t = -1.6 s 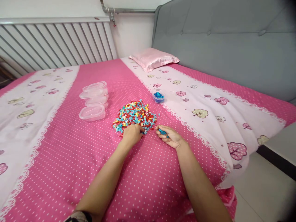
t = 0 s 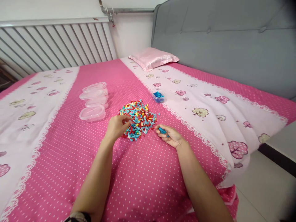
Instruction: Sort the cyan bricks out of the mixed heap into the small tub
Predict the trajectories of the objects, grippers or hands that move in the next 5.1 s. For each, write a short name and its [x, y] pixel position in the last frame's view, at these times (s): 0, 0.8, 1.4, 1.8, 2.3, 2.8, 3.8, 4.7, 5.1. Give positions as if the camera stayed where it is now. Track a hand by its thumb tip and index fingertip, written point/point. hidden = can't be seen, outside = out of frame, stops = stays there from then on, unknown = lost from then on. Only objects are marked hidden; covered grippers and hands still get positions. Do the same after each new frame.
left hand: [131, 123]/[133, 121] [127, 132]/[133, 131] [123, 128]/[124, 126] [128, 133]/[131, 129] [128, 134]/[132, 132] [128, 132]/[131, 132] [160, 132]/[162, 129] [130, 131]/[135, 131] [130, 133]/[135, 131]

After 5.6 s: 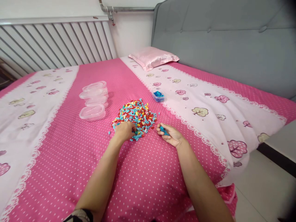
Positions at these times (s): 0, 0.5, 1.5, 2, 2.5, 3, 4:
left hand: [132, 133]/[135, 131] [134, 134]/[133, 132] [154, 129]/[155, 127] [158, 129]/[161, 125] [125, 124]/[126, 124] [129, 132]/[132, 131] [128, 134]/[132, 131]

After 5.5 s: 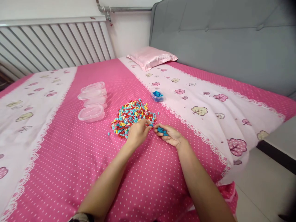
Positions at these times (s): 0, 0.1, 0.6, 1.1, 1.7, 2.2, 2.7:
handful of cyan bricks: [162, 131] [161, 132] [162, 127] [172, 105] [157, 88] [152, 93] [152, 93]
left hand: [150, 127]/[150, 126] [153, 128]/[154, 127] [163, 133]/[164, 130] [176, 152]/[177, 153] [172, 150]/[171, 151] [168, 145]/[169, 147] [158, 139]/[160, 140]
right hand: [158, 125]/[156, 127] [158, 125]/[155, 127] [160, 122]/[159, 123] [172, 100]/[173, 97] [164, 78]/[157, 79] [158, 99]/[159, 100] [144, 110]/[148, 108]

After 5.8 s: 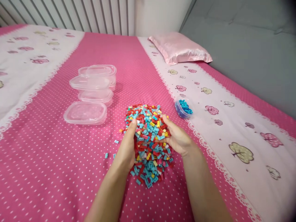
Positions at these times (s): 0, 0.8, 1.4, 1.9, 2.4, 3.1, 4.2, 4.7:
small cyan brick: hidden hidden hidden hidden [161, 116] [136, 130] hidden hidden
left hand: [136, 118]/[145, 117] [106, 115]/[131, 111] [114, 120]/[130, 115] [119, 122]/[133, 117] [127, 121]/[142, 118] [123, 123]/[136, 118] [128, 124]/[140, 120] [126, 124]/[138, 120]
right hand: [164, 114]/[154, 113] [169, 121]/[161, 115] [156, 122]/[151, 116] [156, 122]/[151, 119] [162, 118]/[160, 115] [159, 125]/[154, 122] [165, 126]/[161, 125] [162, 136]/[157, 132]

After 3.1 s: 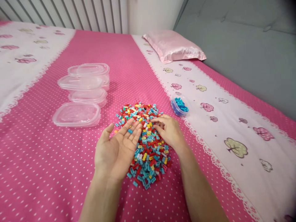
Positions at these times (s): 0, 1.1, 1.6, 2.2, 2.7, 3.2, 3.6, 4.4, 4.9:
handful of cyan bricks: hidden [134, 132] [133, 132] [134, 132] [132, 134] [131, 134] [133, 134] [125, 135] [126, 135]
right hand: [155, 125]/[150, 122] [160, 126]/[157, 124] [158, 135]/[153, 132] [161, 120]/[161, 117] [153, 132]/[152, 128] [155, 131]/[151, 129] [154, 125]/[152, 123] [154, 112]/[150, 108] [153, 114]/[149, 111]

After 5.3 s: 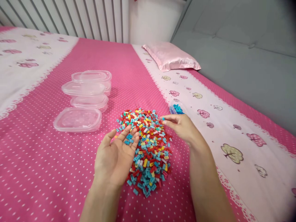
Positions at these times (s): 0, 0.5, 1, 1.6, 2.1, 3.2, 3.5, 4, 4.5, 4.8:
heap of mixed coloured bricks: [148, 149] [148, 149] [148, 149] [148, 149] [148, 149] [148, 149] [148, 149] [148, 149] [148, 149] [138, 153]
handful of cyan bricks: [129, 140] [138, 140] [117, 137] [119, 138] [120, 138] [112, 140] [124, 142] [154, 158] [143, 160] [174, 182]
small cyan brick: hidden hidden hidden hidden hidden [139, 142] [140, 133] hidden hidden hidden
left hand: [118, 132]/[128, 126] [126, 131]/[138, 127] [105, 132]/[115, 126] [110, 132]/[117, 127] [109, 132]/[117, 126] [101, 135]/[108, 130] [116, 135]/[124, 128] [149, 145]/[156, 143] [142, 141]/[149, 148] [171, 146]/[177, 165]
right hand: [163, 122]/[159, 117] [159, 121]/[154, 113] [164, 130]/[162, 127] [151, 138]/[142, 139] [150, 140]/[144, 142] [143, 141]/[139, 142] [144, 134]/[139, 132] [153, 127]/[149, 123] [142, 133]/[134, 132] [127, 137]/[125, 133]

